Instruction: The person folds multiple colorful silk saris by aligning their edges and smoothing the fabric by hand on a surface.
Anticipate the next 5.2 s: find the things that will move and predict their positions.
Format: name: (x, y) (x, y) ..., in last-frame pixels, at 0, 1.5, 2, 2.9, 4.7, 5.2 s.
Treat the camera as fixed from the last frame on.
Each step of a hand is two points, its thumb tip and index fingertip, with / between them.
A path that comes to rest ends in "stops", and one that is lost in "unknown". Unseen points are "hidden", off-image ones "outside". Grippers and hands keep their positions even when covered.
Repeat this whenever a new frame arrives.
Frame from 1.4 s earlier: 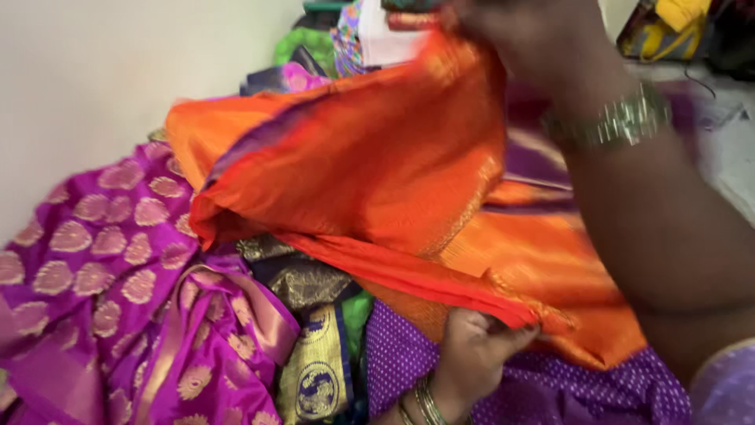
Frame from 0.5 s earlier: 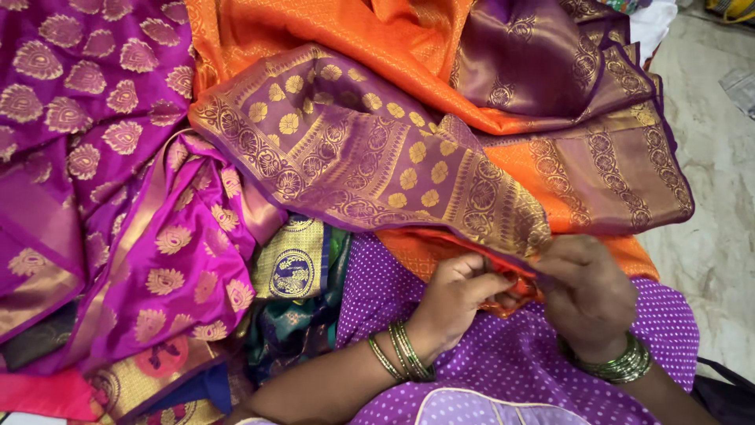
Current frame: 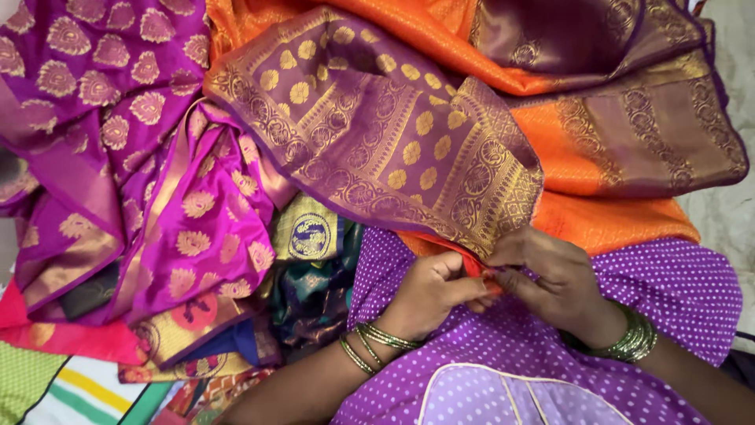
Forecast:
orange silk sari with purple and gold border: (448, 100) (450, 123) (450, 125) (455, 116) (447, 88) (463, 157)
left hand: (483, 283)/(490, 281) (477, 287)/(482, 282) (477, 284)/(472, 257) (459, 260)/(466, 244) (397, 160)/(409, 147) (357, 344)/(374, 331)
right hand: (495, 272)/(495, 261) (501, 296)/(502, 280) (512, 286)/(511, 274) (507, 296)/(501, 277) (689, 275)/(656, 240) (723, 109)/(725, 80)

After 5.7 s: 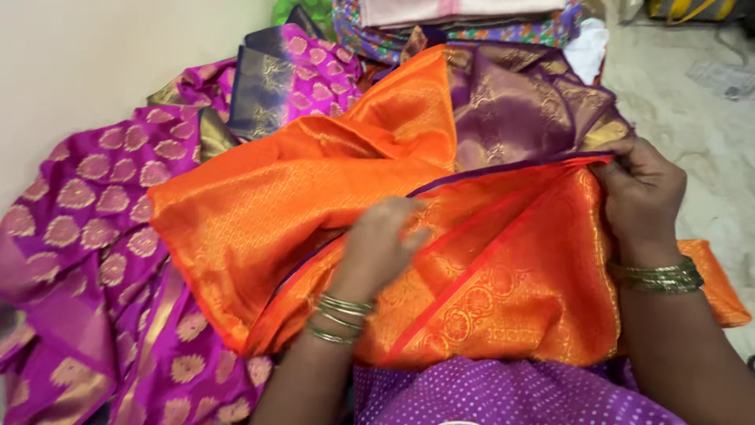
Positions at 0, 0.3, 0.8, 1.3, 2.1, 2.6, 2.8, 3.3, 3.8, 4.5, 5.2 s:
left hand: (425, 236)/(416, 215) (489, 264)/(485, 253) (510, 266)/(497, 246) (504, 255)/(500, 250) (519, 301)/(508, 298) (522, 316)/(510, 315) (516, 310)/(501, 309) (478, 264)/(464, 268) (474, 262)/(461, 264) (464, 238)/(461, 235) (466, 242)/(463, 238)
right hand: (601, 163)/(597, 157) (675, 166)/(679, 158) (668, 190)/(673, 184) (689, 189)/(692, 183) (729, 180)/(743, 180) (726, 179)/(742, 182) (728, 177)/(742, 178) (711, 175)/(725, 174) (707, 176)/(717, 180) (720, 184)/(724, 189) (730, 190)/(731, 189)

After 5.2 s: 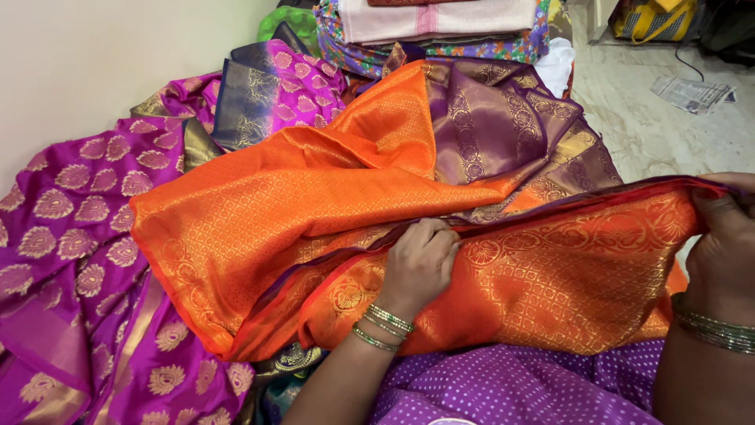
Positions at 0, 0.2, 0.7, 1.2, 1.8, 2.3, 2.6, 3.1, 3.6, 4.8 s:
left hand: (456, 244)/(452, 240) (462, 260)/(457, 256) (463, 268)/(455, 271) (472, 278)/(468, 274) (482, 296)/(482, 296) (464, 253)/(465, 251) (465, 247)/(462, 247) (471, 267)/(467, 269) (466, 260)/(466, 256) (504, 298)/(502, 289)
right hand: (702, 194)/(703, 194) (702, 190)/(707, 190) (699, 185)/(702, 185) (718, 196)/(709, 200) (731, 202)/(721, 202) (736, 210)/(729, 208) (735, 205)/(727, 210) (741, 200)/(732, 201) (736, 200)/(726, 200) (469, 205)/(466, 204)

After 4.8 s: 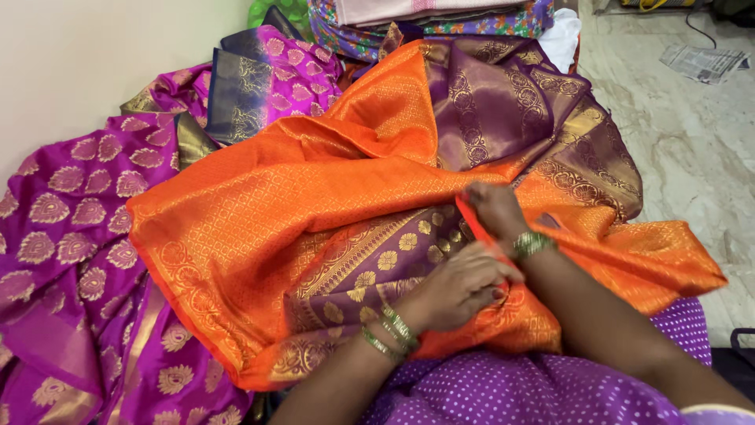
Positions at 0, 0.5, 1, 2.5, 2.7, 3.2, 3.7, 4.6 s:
orange silk sari with purple and gold border: (407, 201) (390, 182) (378, 191) (378, 192) stops
left hand: (501, 290)/(500, 281) (401, 212)/(400, 212) (420, 247)/(420, 241) (349, 270)/(348, 262) (356, 277)/(356, 266) (400, 286)/(408, 282) (405, 306)/(410, 298) (401, 291)/(401, 285)
right hand: (468, 195)/(465, 194) (454, 269)/(445, 264) (454, 257)/(438, 249) (571, 234)/(561, 233) (587, 238)/(579, 238) (556, 252)/(555, 244) (540, 247)/(540, 237) (538, 244)/(537, 241)

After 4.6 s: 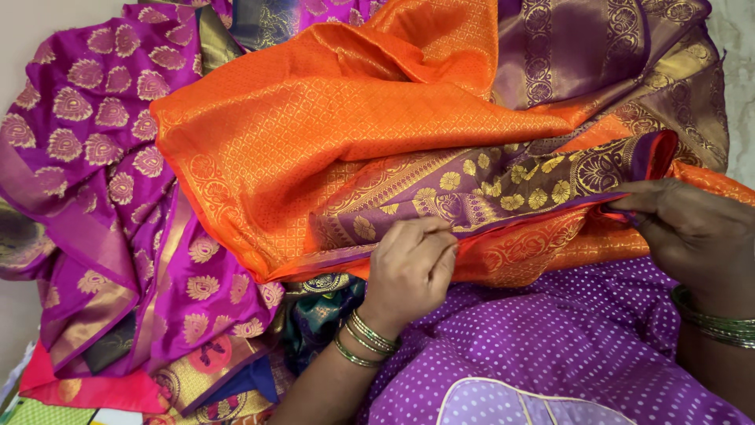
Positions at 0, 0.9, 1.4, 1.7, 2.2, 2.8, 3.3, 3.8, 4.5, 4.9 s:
left hand: (451, 246)/(453, 239) (446, 229)/(451, 227) (451, 248)/(456, 232) (456, 246)/(456, 231) (448, 233)/(442, 230) (448, 238)/(434, 238) (440, 245)/(447, 238) (460, 248)/(445, 243) (450, 254)/(464, 245) (445, 241)/(457, 227)

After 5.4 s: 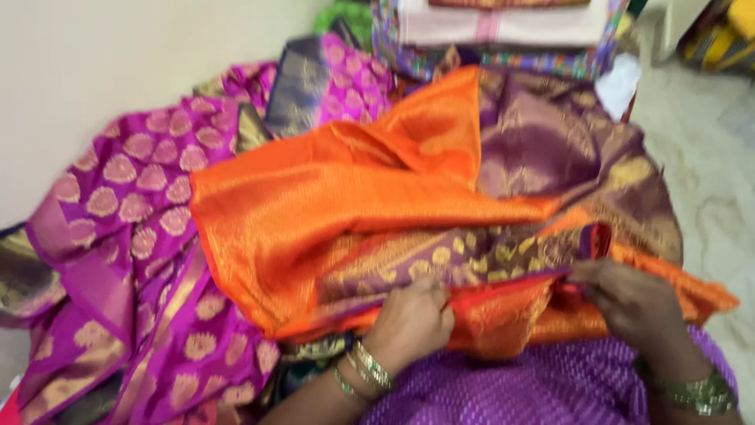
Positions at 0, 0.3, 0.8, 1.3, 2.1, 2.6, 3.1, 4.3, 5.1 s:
orange silk sari with purple and gold border: (431, 210) (440, 218) (436, 220) (440, 224) (469, 222) (469, 219) (470, 226) (474, 237) (469, 240)
left hand: (445, 310)/(439, 311) (451, 320)/(439, 315) (448, 326)/(439, 315) (449, 319)/(436, 312) (435, 213)/(422, 210) (438, 187)/(432, 178) (434, 172)/(437, 170) (472, 206)/(471, 178) (470, 218)/(470, 204)
right hand: (576, 290)/(575, 277) (577, 291)/(575, 275) (578, 295)/(573, 281) (587, 283)/(583, 268) (576, 180)/(578, 169) (564, 144)/(564, 133) (537, 197)/(533, 191) (501, 216)/(492, 209) (494, 219)/(488, 216)

